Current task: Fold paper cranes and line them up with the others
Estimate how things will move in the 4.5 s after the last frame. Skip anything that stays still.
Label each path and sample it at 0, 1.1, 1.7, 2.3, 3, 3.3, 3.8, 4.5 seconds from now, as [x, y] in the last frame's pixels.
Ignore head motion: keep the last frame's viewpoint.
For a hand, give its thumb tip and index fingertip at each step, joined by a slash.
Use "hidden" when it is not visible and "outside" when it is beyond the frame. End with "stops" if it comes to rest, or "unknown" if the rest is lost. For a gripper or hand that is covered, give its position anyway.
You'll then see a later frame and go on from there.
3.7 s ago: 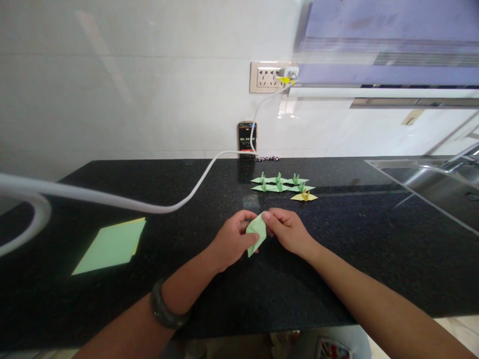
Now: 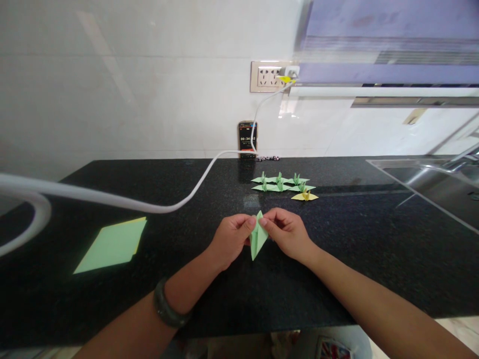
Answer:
partly folded green origami paper: [258, 236] [255, 240] [256, 240] [255, 242] stops
left hand: [257, 218]/[262, 227] [258, 222]/[257, 235] [259, 223]/[259, 235] [259, 224]/[258, 236] [258, 224]/[260, 235] [260, 226]/[260, 236] stops

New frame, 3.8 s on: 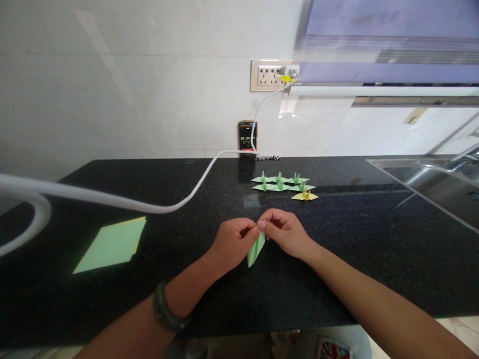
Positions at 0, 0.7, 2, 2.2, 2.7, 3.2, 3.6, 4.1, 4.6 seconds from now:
partly folded green origami paper: [257, 246] [257, 245] [261, 222] [251, 220] [246, 209] [251, 212] [255, 218] stops
left hand: [260, 228]/[258, 240] [261, 229]/[259, 239] [267, 230]/[267, 226] [265, 228]/[260, 221] [251, 214]/[251, 213] [251, 214]/[252, 219] [254, 217]/[258, 225] [256, 219]/[259, 228] [257, 219]/[261, 228]
right hand: [259, 224]/[260, 228] [265, 215]/[262, 229] [271, 209]/[271, 215] [266, 214]/[269, 217] [266, 214]/[268, 222] [258, 226]/[261, 235] [263, 216]/[266, 225] stops

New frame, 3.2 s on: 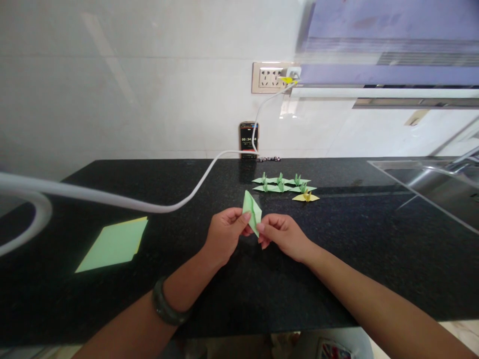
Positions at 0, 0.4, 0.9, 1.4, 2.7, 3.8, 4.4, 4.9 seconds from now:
partly folded green origami paper: [252, 212] [256, 218] [257, 219] [258, 220] [259, 231] [256, 224] [254, 221] [251, 218]
left hand: [252, 214]/[253, 219] [255, 217]/[258, 226] [257, 219]/[260, 228] [258, 219]/[261, 228] [264, 229]/[264, 233] [259, 221]/[259, 230] [255, 220]/[254, 231] [254, 218]/[254, 227]
right hand: [258, 226]/[261, 235] [264, 217]/[267, 225] [263, 217]/[268, 226] [263, 216]/[270, 226] [262, 223]/[262, 225] [264, 218]/[266, 229] [260, 222]/[267, 234] [254, 232]/[262, 243]

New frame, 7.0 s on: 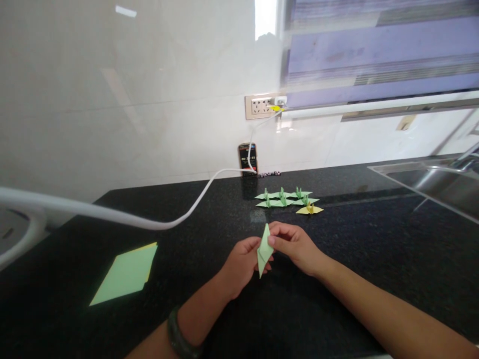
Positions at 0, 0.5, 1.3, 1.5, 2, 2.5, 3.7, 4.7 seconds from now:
partly folded green origami paper: [264, 250] [263, 240] [263, 238] [263, 239] [266, 244] [263, 241] [262, 238] [264, 245]
right hand: [270, 239]/[269, 244] [269, 234]/[270, 238] [269, 249]/[262, 227] [272, 237]/[266, 227] [275, 234]/[268, 226] [271, 237]/[263, 225] [270, 243]/[261, 224] [272, 240]/[266, 237]

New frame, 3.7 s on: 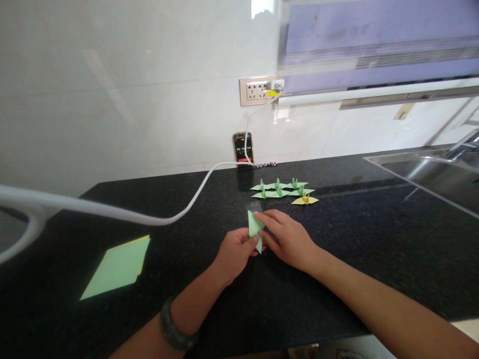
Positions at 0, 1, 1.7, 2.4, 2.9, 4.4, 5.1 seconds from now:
left hand: [262, 235]/[267, 237] [264, 239]/[270, 241] [259, 233]/[263, 231] [262, 237]/[267, 236] [254, 226]/[265, 232] [262, 235]/[270, 239] [261, 233]/[265, 233]
right hand: [264, 233]/[255, 215] [266, 230]/[260, 227] [266, 232]/[262, 230] [263, 232]/[263, 238] [265, 228]/[266, 236] [262, 236]/[258, 238] [264, 236]/[255, 238]

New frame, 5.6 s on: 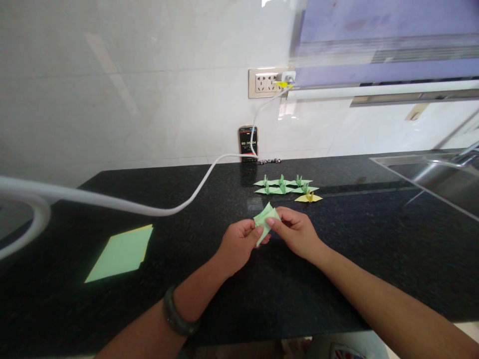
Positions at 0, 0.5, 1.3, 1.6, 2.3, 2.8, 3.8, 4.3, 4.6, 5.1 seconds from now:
left hand: [265, 228]/[268, 234] [262, 226]/[267, 234] [257, 220]/[264, 224] [258, 221]/[265, 227] [259, 221]/[267, 228] [262, 224]/[266, 232] [262, 223]/[264, 236] [262, 224]/[265, 236] [264, 225]/[265, 237] [259, 222]/[263, 231]
right hand: [269, 221]/[268, 230] [269, 221]/[268, 229] [270, 230]/[262, 228] [272, 229]/[264, 225] [269, 234]/[261, 236] [269, 234]/[262, 223] [269, 233]/[266, 218] [270, 228]/[268, 207] [272, 224]/[268, 206] [272, 220]/[264, 213]

